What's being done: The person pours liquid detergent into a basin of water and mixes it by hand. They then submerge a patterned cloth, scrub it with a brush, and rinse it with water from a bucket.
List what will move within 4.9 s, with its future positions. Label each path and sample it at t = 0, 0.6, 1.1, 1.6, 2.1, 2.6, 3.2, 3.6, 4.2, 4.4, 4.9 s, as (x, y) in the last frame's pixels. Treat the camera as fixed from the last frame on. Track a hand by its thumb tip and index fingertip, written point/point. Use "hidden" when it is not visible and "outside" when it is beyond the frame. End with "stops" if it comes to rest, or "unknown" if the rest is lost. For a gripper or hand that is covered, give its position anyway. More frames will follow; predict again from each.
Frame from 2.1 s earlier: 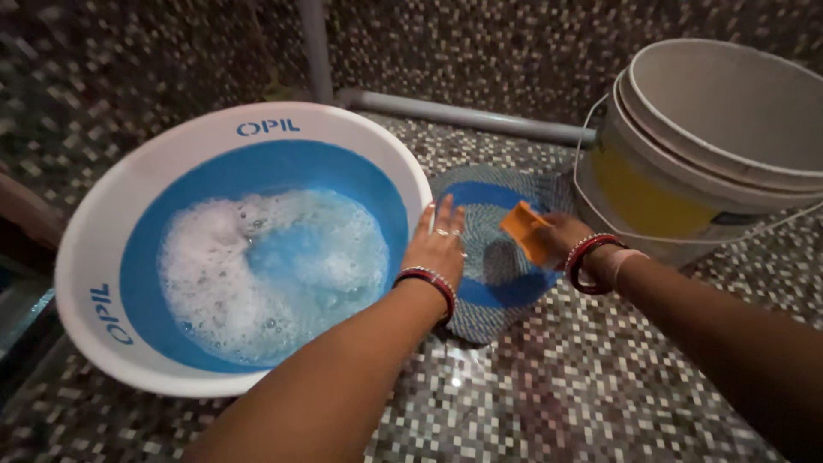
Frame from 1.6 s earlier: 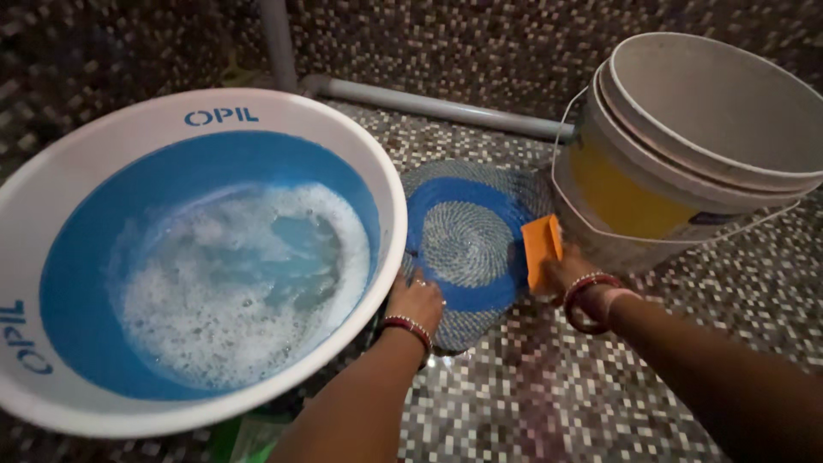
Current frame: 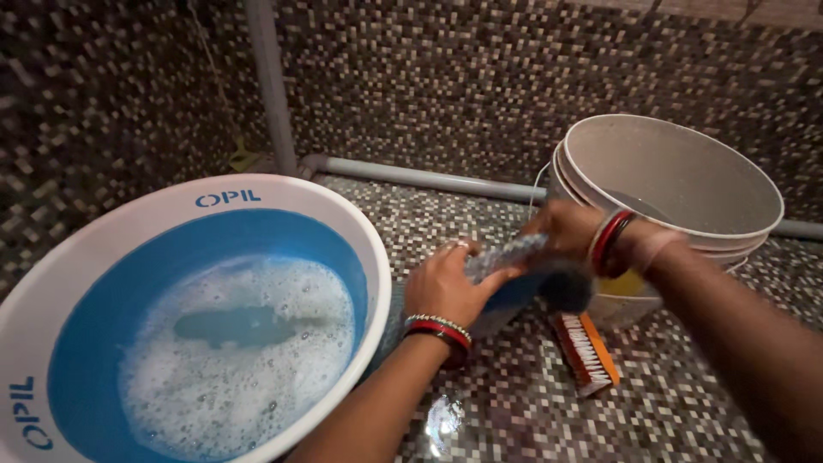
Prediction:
round blue and grey braided mat: (512, 283) (520, 217) (470, 357) (459, 354) stops
blue and white OPIL basin: (193, 334) (193, 334) (193, 334) (207, 332) (208, 339) (193, 357) stops
left hand: (512, 272)/(476, 255) (432, 206)/(440, 182) (450, 371)/(446, 372) (398, 292)/(379, 297) (346, 296)/(331, 301) (300, 282)/(297, 308) (178, 360)/(191, 376) (194, 303)/(213, 311) (431, 208)/(437, 225) (454, 227)/(462, 243) (460, 247)/(458, 260)
right hand: (518, 271)/(524, 261) (586, 153)/(576, 141) (509, 294)/(504, 282) (394, 289)/(399, 264) (371, 319)/(375, 325) (382, 345)/(338, 342) (283, 335)/(266, 339) (270, 309)/(263, 310) (438, 224)/(420, 238) (459, 244)/(449, 256) (474, 261)/(483, 263)

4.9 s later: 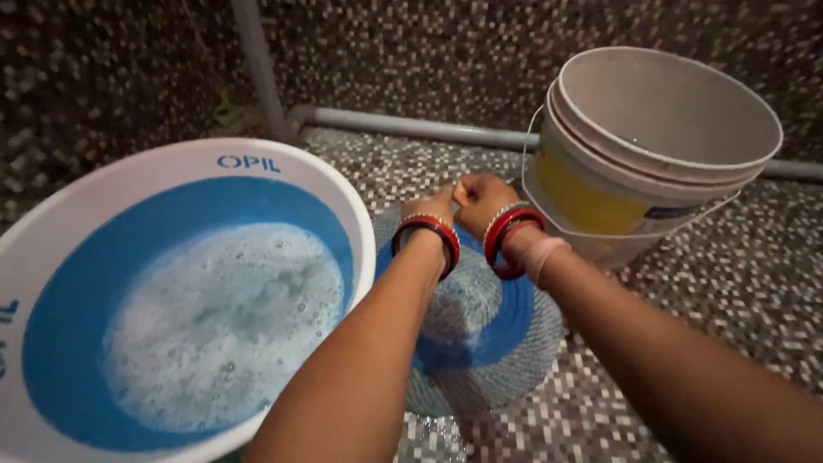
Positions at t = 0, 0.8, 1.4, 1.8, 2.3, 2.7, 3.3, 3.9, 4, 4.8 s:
orange scrub brush: hidden hidden hidden (571, 292) (477, 248) (472, 261) (472, 266) (470, 266) (469, 266) (451, 280)
left hand: (449, 192)/(448, 207) (431, 220)/(437, 222) (442, 256)/(420, 241) (446, 267)/(422, 248) (434, 281)/(410, 260) (431, 316)/(400, 273) (433, 345)/(383, 275) (430, 340)/(366, 272) (431, 343)/(370, 275) (442, 402)/(395, 317)
right hand: (463, 206)/(472, 208) (438, 210)/(434, 215) (565, 265)/(614, 240) (590, 346)/(595, 348) (474, 266)/(497, 232) (466, 282)/(483, 243) (463, 304)/(473, 255) (461, 311)/(472, 256) (460, 311)/(472, 255) (451, 310)/(457, 279)

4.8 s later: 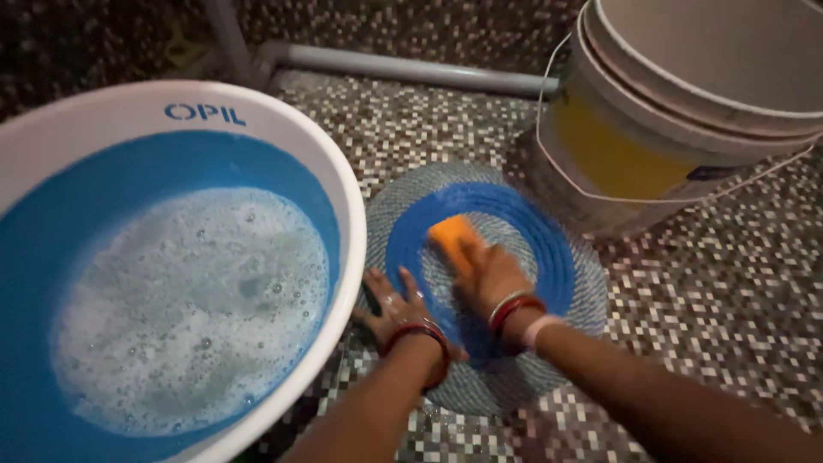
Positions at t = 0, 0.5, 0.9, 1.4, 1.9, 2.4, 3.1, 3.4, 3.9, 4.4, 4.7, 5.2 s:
orange scrub brush: (458, 244) (521, 218) (504, 219) (470, 235) (413, 266) (453, 250) (429, 264) (544, 232) (516, 230) (486, 237) (480, 243) (517, 230)
left hand: (446, 381)/(394, 286) (426, 347)/(379, 256) (426, 347)/(379, 257) (419, 357)/(382, 262) (404, 361)/(386, 264) (406, 357)/(387, 262) (398, 341)/(386, 285) (397, 353)/(383, 289) (395, 313)/(390, 282) (386, 315)/(388, 292) (399, 315)/(398, 290) (398, 315)/(394, 283)
right hand: (458, 277)/(464, 242) (514, 242)/(514, 222) (503, 238)/(522, 229) (479, 252)/(501, 253) (426, 301)/(419, 279) (462, 270)/(489, 273) (440, 300)/(446, 272) (541, 259)/(535, 239) (524, 259)/(504, 230) (507, 261)/(507, 238) (485, 275)/(499, 258) (517, 258)/(514, 237)

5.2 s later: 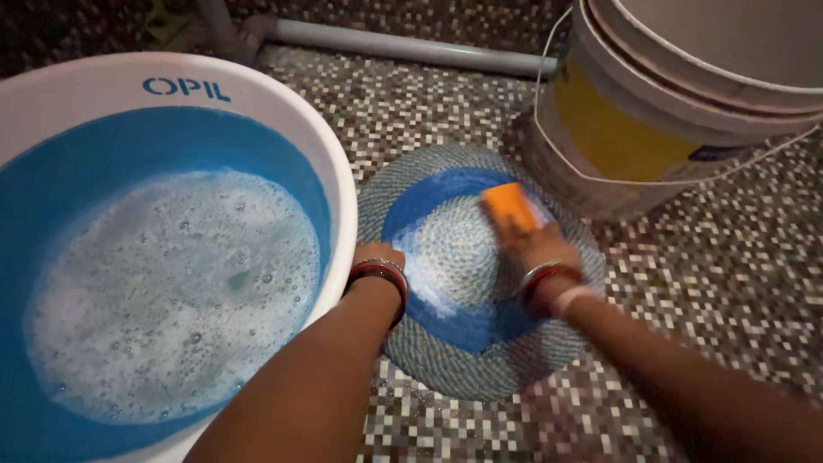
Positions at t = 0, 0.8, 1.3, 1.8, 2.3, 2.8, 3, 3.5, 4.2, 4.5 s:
orange scrub brush: (512, 213) (433, 243) (442, 234) (495, 219) (545, 211) (505, 211) (492, 220) (518, 216) (422, 233) (536, 202)
left hand: (391, 300)/(387, 268) (386, 284)/(385, 270) (384, 274)/(384, 267) (384, 274)/(384, 268) (379, 282)/(380, 268) (384, 282)/(383, 269) (389, 282)/(388, 270) (388, 278)/(388, 268) (389, 287)/(385, 266) (382, 282)/(381, 267)
right hand: (512, 242)/(509, 221) (460, 271)/(458, 251) (465, 263)/(471, 255) (497, 246)/(504, 240) (536, 239)/(546, 225) (508, 241)/(526, 247) (491, 232)/(512, 250) (514, 234)/(521, 234) (447, 263)/(465, 257) (532, 223)/(546, 215)

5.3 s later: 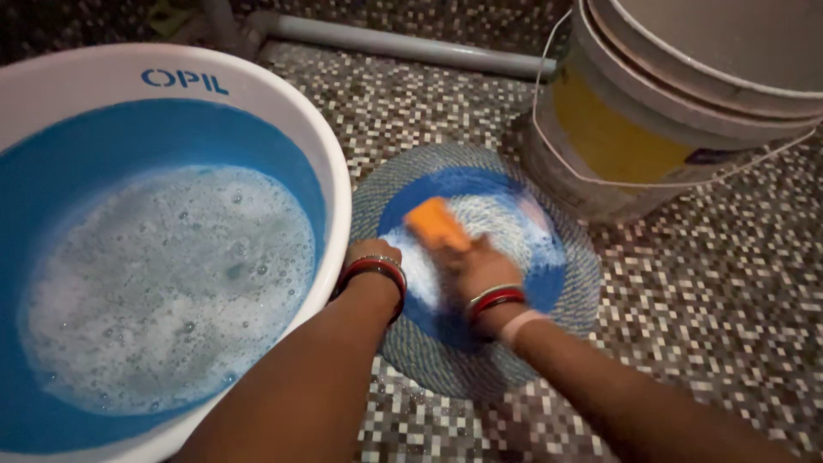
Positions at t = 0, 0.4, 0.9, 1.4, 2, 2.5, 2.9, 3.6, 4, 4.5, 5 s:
orange scrub brush: (438, 229) (533, 207) (529, 211) (488, 224) (520, 218) (464, 227) (417, 239) (419, 234) (472, 212) (503, 210) (502, 210)
left hand: (380, 279)/(378, 267) (379, 277)/(379, 265) (380, 276)/(379, 263) (384, 305)/(381, 267) (375, 287)/(373, 270) (374, 297)/(374, 277) (382, 286)/(378, 272) (381, 284)/(378, 268) (382, 283)/(379, 269) (382, 288)/(377, 270) (378, 281)/(378, 267)
right hand: (455, 259)/(462, 258) (522, 227)/(544, 236) (516, 234)/(530, 224) (492, 244)/(508, 247) (520, 238)/(538, 244) (479, 254)/(490, 241) (440, 267)/(461, 254) (437, 271)/(436, 257) (480, 234)/(508, 234) (501, 232)/(507, 217) (502, 236)/(506, 216)

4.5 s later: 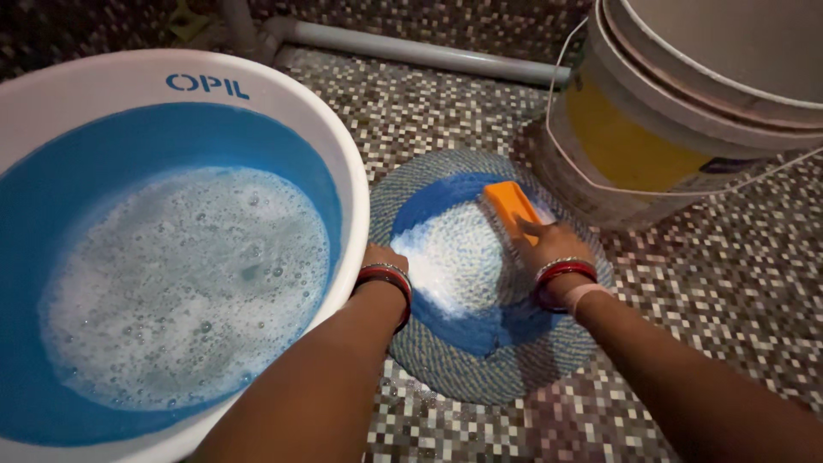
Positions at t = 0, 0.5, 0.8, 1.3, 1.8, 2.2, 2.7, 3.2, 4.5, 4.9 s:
orange scrub brush: (514, 213) (513, 213) (514, 212) (513, 209) (535, 225) stops
dark grey plastic mug: hidden hidden hidden hidden hidden hidden hidden (719, 99) (736, 1) outside
left hand: (392, 288)/(387, 270) (388, 281)/(388, 267) (391, 282)/(389, 267) (409, 273)/(361, 241) (502, 143)/(483, 133) outside (718, 13)/outside (697, 56)/(697, 52) (610, 58)/(580, 7) (547, 111)/(527, 105)
right hand: (513, 235)/(518, 220) (514, 239)/(518, 219) (515, 239)/(518, 218) (510, 232)/(518, 214) outside/(657, 2) (708, 52)/(734, 50) (724, 86)/(736, 80) (734, 105)/(734, 97) outside outside

